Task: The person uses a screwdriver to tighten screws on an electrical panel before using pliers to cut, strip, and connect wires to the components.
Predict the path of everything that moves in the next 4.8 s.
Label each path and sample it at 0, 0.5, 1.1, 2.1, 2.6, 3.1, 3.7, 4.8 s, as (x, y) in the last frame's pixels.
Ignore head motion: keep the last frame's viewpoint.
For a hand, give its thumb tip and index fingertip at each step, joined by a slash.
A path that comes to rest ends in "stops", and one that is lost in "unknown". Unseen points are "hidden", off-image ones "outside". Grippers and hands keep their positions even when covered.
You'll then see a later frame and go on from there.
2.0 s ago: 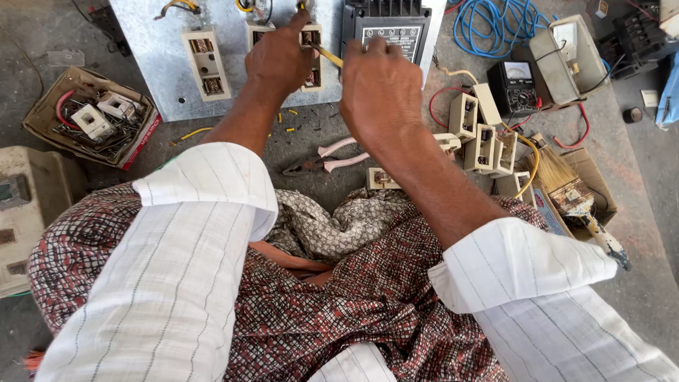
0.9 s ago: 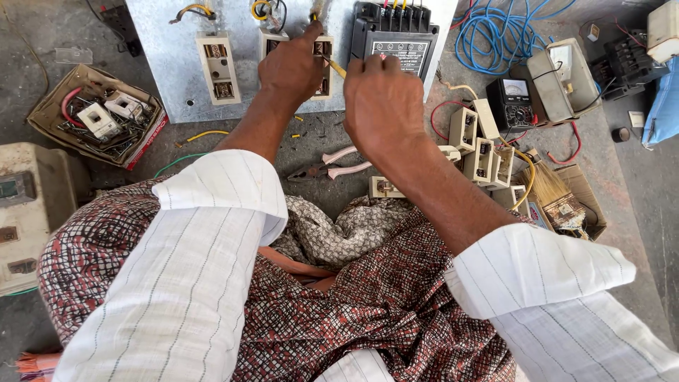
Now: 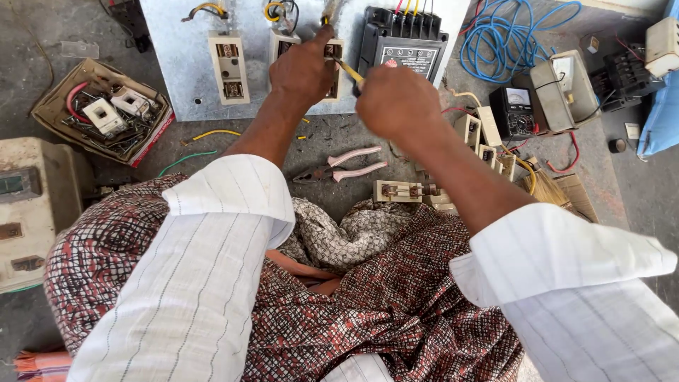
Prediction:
green-handled screwdriver with yellow shaft: (359, 80) (355, 70) (350, 66) (354, 73) (358, 84) (361, 84) (361, 75) (355, 68)
right hand: (366, 101)/(377, 101) (372, 97)/(386, 81) (372, 89)/(378, 81) (368, 98)/(382, 94) (359, 100)/(377, 92) (361, 96)/(381, 102) (375, 98)/(389, 104) (377, 96)/(385, 87)

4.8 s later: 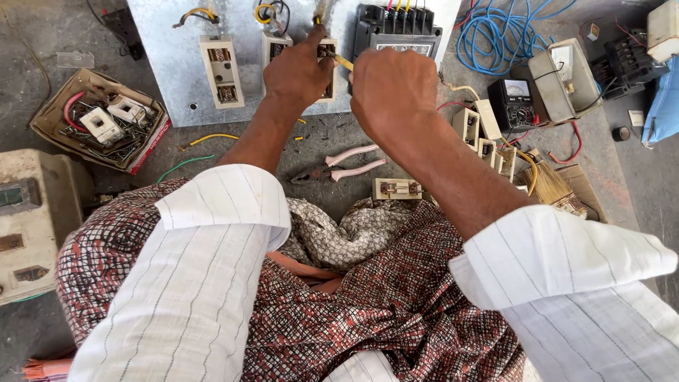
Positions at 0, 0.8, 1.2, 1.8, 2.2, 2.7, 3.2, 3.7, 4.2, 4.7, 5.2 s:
green-handled screwdriver with yellow shaft: (349, 66) (341, 61) (346, 66) (345, 64) (352, 68) (355, 66) (339, 58) (343, 61) (350, 64) (346, 66) (330, 60)
right hand: (372, 93)/(380, 84) (364, 88)/(370, 88) (367, 89)/(377, 62) (360, 94)/(374, 96) (372, 80)/(384, 98) (363, 60)/(373, 89) (367, 89)/(375, 89) (363, 83)/(376, 69) (369, 94)/(380, 73) (367, 84)/(377, 96) (354, 96)/(361, 90)

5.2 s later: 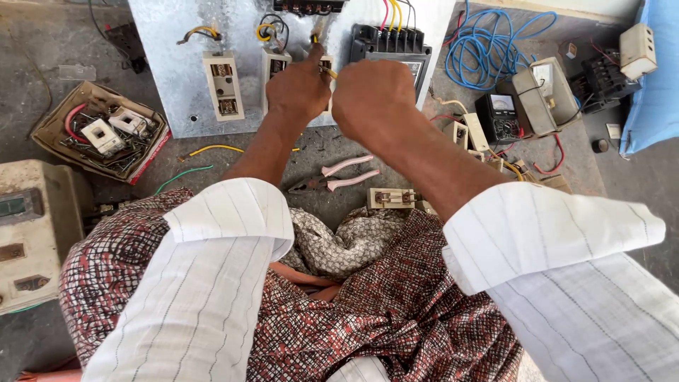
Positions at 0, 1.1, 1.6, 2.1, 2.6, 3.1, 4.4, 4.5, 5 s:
green-handled screwdriver with yellow shaft: (333, 74) (341, 74) (354, 85) (355, 85) (355, 84) (357, 86) (343, 78) (338, 75) (348, 83)
right hand: (356, 108)/(362, 103) (360, 98)/(369, 90) (376, 101)/(379, 88) (377, 103)/(383, 90) (376, 105)/(383, 88) (377, 103)/(382, 84) (358, 97)/(370, 102) (358, 93)/(365, 85) (362, 102)/(373, 99)

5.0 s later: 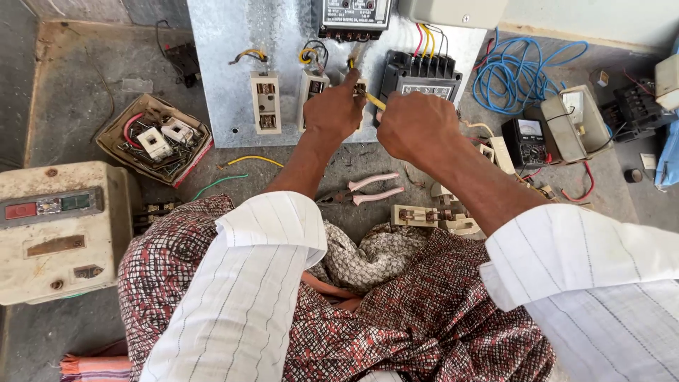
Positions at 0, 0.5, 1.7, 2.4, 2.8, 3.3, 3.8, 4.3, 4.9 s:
green-handled screwdriver with yellow shaft: (381, 105) (385, 121) (376, 105) (375, 104) (387, 110) (393, 137) (397, 125) (358, 156) (342, 183)
left hand: (361, 99)/(355, 71) (363, 106)/(354, 72) (361, 104)/(355, 72) (361, 104)/(354, 72) (358, 105)/(340, 67) (353, 111)/(340, 69) (336, 94)/(340, 84) (298, 60)/(307, 75) (304, 68)/(309, 81)
right hand: (394, 123)/(403, 120) (388, 139)/(399, 134) (391, 130)/(405, 124) (386, 127)/(397, 123) (396, 125)/(405, 127) (392, 147)/(405, 145) (396, 136)/(405, 130) (355, 166)/(363, 163) (347, 181)/(347, 181)

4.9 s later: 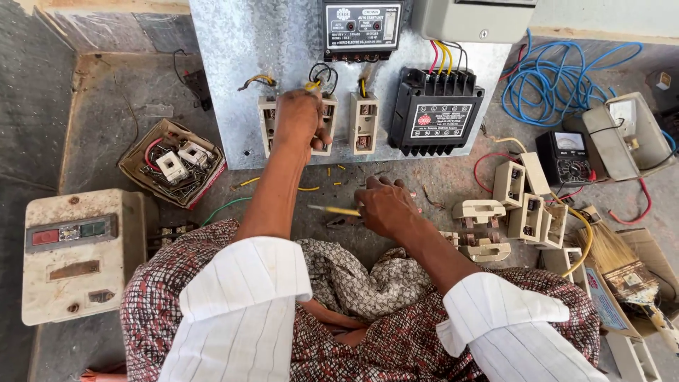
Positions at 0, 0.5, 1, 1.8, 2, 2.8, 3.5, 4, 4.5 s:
pink-handled pliers: (339, 222) (339, 222) (339, 222) (339, 222) (339, 222) (339, 222) (339, 222) (363, 213) (380, 157)
thin black wire: (332, 74) (329, 72) (322, 71) (341, 82) (344, 88) (338, 90) stops
left hand: (318, 94)/(322, 107) (314, 101)/(320, 111) (311, 105)/(317, 115) (332, 102)/(337, 97) (335, 108)/(342, 102) (345, 100)/(339, 101) (337, 101)/(343, 98) (332, 98)/(340, 99) (327, 99)/(336, 101)
right hand: (362, 207)/(362, 206) (345, 89)/(338, 56) (338, 91)/(341, 80) (349, 98)/(350, 109) (356, 110)/(361, 119) (356, 112)/(365, 127) (352, 186)/(351, 187) (366, 213)/(358, 191) (390, 172)/(389, 151)

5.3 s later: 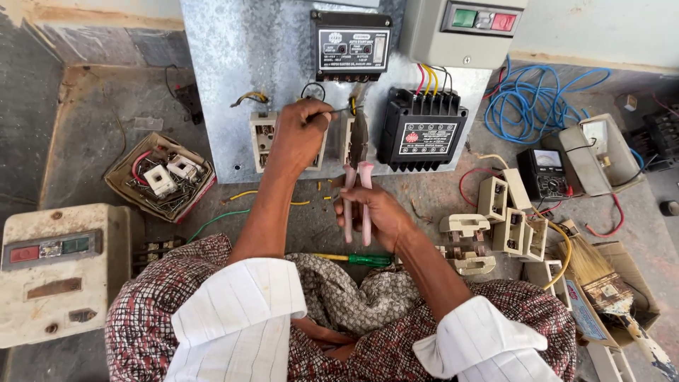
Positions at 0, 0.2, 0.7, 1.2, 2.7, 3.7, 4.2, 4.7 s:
pink-handled pliers: (358, 173) (357, 166) (361, 147) (358, 149) (362, 143) (360, 147) (351, 148) (350, 146)
thin black wire: (330, 110) (332, 108) (325, 95) (324, 97) (326, 114) (331, 108) (330, 108) (317, 88)
left hand: (324, 118)/(334, 114) (324, 115)/(334, 113) (327, 124)/(338, 117) (334, 124)/(336, 127) (288, 99)/(302, 89) (322, 117)/(330, 113) (327, 114)/(331, 110) (321, 120)/(330, 115)
right hand: (342, 192)/(334, 187) (351, 194)/(348, 164) (349, 181)/(355, 147) (347, 180)/(348, 170) (351, 168)/(352, 157) (352, 159)/(349, 165) (346, 175)/(354, 159) (356, 176)/(370, 166)

